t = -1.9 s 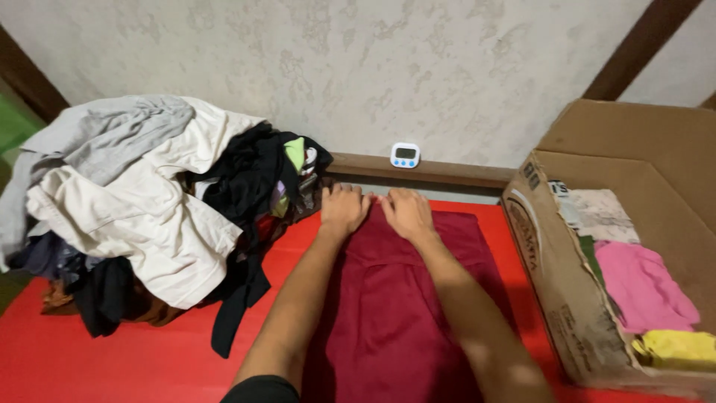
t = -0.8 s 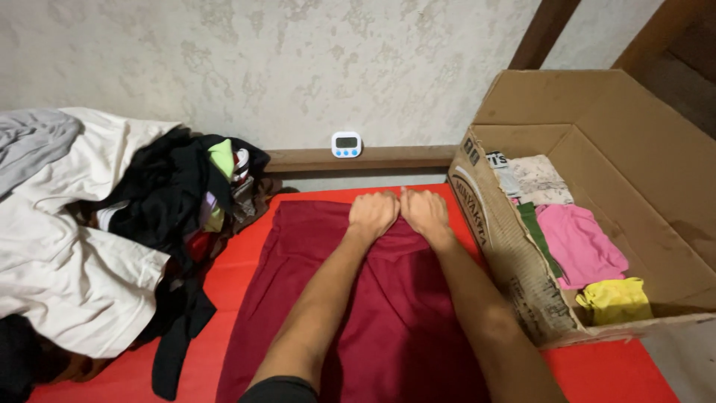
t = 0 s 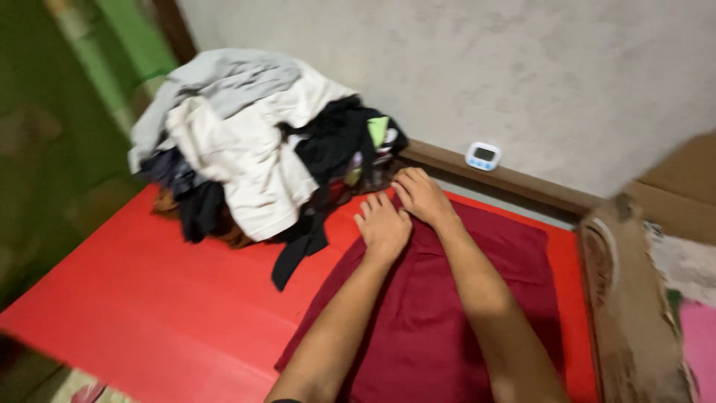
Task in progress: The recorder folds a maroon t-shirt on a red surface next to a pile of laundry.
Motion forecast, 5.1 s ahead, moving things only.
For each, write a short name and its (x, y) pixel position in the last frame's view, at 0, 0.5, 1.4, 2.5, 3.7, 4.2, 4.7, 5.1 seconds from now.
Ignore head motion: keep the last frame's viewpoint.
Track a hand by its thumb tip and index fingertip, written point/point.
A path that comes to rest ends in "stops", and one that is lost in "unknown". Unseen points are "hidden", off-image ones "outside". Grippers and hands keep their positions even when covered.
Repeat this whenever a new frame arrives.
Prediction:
maroon t-shirt: (431, 308) (421, 304) (440, 319) (449, 310) (438, 318) (448, 314) (452, 295) (453, 303)
left hand: (402, 211)/(381, 196) (387, 217)/(375, 205) (459, 216)/(451, 201) (581, 257)/(559, 257) (448, 230)/(441, 201) (425, 202)/(435, 193) (429, 174)/(427, 169) (423, 200)/(421, 186)
right hand: (395, 186)/(396, 180) (373, 194)/(384, 195) (470, 215)/(484, 204) (562, 268)/(561, 280) (467, 240)/(493, 218) (531, 244)/(533, 216) (543, 217)/(551, 210) (542, 235)/(550, 231)

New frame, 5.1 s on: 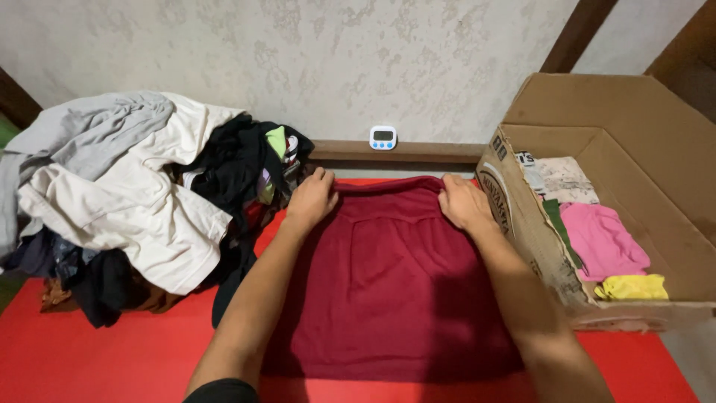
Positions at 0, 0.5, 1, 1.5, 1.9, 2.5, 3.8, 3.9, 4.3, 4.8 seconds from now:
maroon t-shirt: (392, 278) (392, 291) (393, 303) (391, 309) (390, 302) stops
left hand: (335, 194)/(328, 181) (335, 236)/(329, 216) (332, 279)/(328, 257) (365, 244)/(358, 213) (375, 230)/(374, 201) (372, 227)/(362, 229) (460, 236)/(452, 227) (459, 235)/(450, 232) (459, 239)/(451, 230) (387, 221)/(376, 196)
right hand: (444, 190)/(450, 185) (454, 235)/(461, 226) (458, 276)/(462, 262) (406, 258)/(414, 222) (381, 226)/(384, 202) (380, 222)/(391, 235) (464, 230)/(470, 231) (464, 228)/(470, 236) (464, 230)/(471, 234) (394, 210)/(404, 183)

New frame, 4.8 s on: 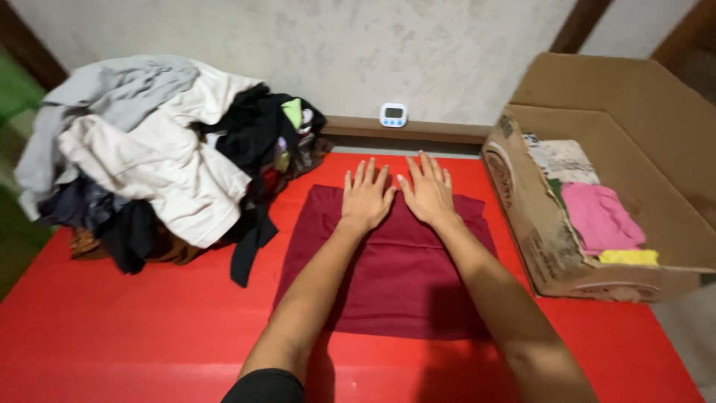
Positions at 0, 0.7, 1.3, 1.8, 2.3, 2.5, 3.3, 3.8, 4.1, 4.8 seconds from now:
left hand: (393, 189)/(384, 165) (333, 185)/(327, 183) (320, 193)/(299, 171) (315, 214)/(287, 196) (312, 214)/(294, 200) (315, 208)/(299, 193) (458, 195)/(465, 168) (508, 219)/(497, 216) (508, 217)/(493, 214) (386, 176)/(378, 170)
right hand: (400, 179)/(411, 154) (335, 179)/(345, 185) (323, 182)/(324, 169) (291, 197)/(290, 191) (292, 196)/(305, 196) (304, 190)/(308, 183) (465, 207)/(486, 188) (491, 227)/(505, 222) (489, 227)/(506, 219) (425, 184)/(436, 179)

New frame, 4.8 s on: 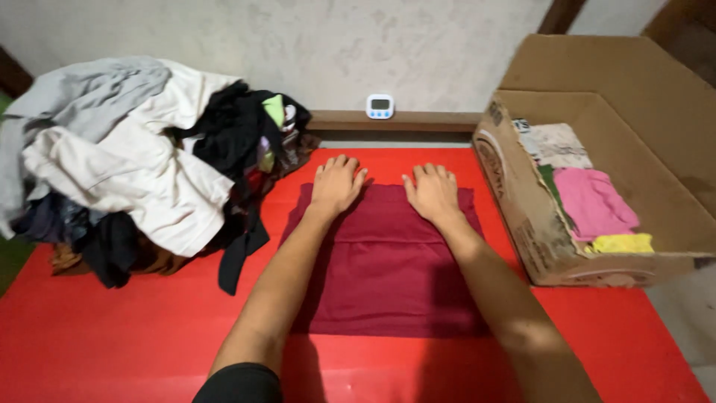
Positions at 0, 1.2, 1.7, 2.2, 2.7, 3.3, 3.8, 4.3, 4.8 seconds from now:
maroon t-shirt: (387, 260) (377, 211) (376, 207) (379, 209) (382, 211) (384, 233) (380, 241) (381, 252) (384, 250)
left hand: (364, 172)/(355, 165) (331, 132)/(320, 146) (333, 137)/(324, 135) (331, 145)/(324, 141) (342, 147)/(326, 147) (329, 206)/(318, 196) (315, 255)/(314, 243) (314, 272)/(308, 265) (350, 204)/(339, 188)
right hand: (405, 178)/(416, 172) (405, 135)/(417, 150) (404, 135)/(415, 137) (410, 143)/(425, 144) (414, 152)/(434, 155) (429, 219)/(457, 206) (450, 262)/(456, 250) (450, 274)/(457, 264) (409, 202)/(420, 198)

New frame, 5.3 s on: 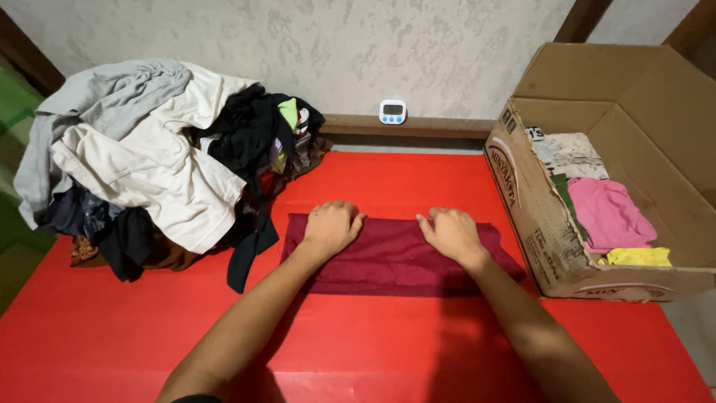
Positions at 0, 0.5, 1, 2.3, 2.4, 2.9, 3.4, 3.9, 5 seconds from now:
maroon t-shirt: (396, 256) (394, 221) (392, 203) (392, 202) (392, 202) (392, 199) (391, 196) (389, 201) (388, 205)
left hand: (362, 217)/(351, 215) (362, 180)/(347, 193) (366, 169)/(357, 154) (356, 207)/(330, 177) (356, 207)/(330, 178) (341, 183)/(322, 159) (315, 185)/(308, 164) (315, 190)/(307, 170) (380, 197)/(370, 173)
right hand: (419, 218)/(435, 222) (420, 184)/(431, 197) (413, 170)/(424, 162) (438, 208)/(457, 182) (438, 208)/(456, 183) (397, 183)/(413, 154) (319, 184)/(323, 162) (322, 189)/(327, 166) (393, 199)/(406, 178)

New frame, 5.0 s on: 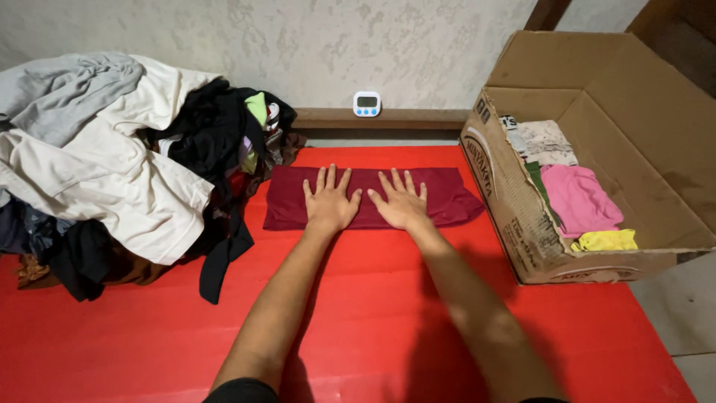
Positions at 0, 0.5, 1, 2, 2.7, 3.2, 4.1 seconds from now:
maroon t-shirt: (367, 198) (371, 199) (369, 198) (348, 201) stops
left hand: (358, 191)/(347, 166) (426, 186)/(425, 162) (414, 186)/(408, 164) (348, 189)/(329, 167) (437, 207)/(433, 203) (419, 183)/(417, 178) (425, 185)/(423, 179)
right hand: (371, 192)/(384, 169) (433, 181)/(439, 161) (428, 188)/(441, 168) (429, 186)/(435, 167) (452, 207)/(458, 197) (444, 207)/(455, 189) (451, 218)/(444, 197)

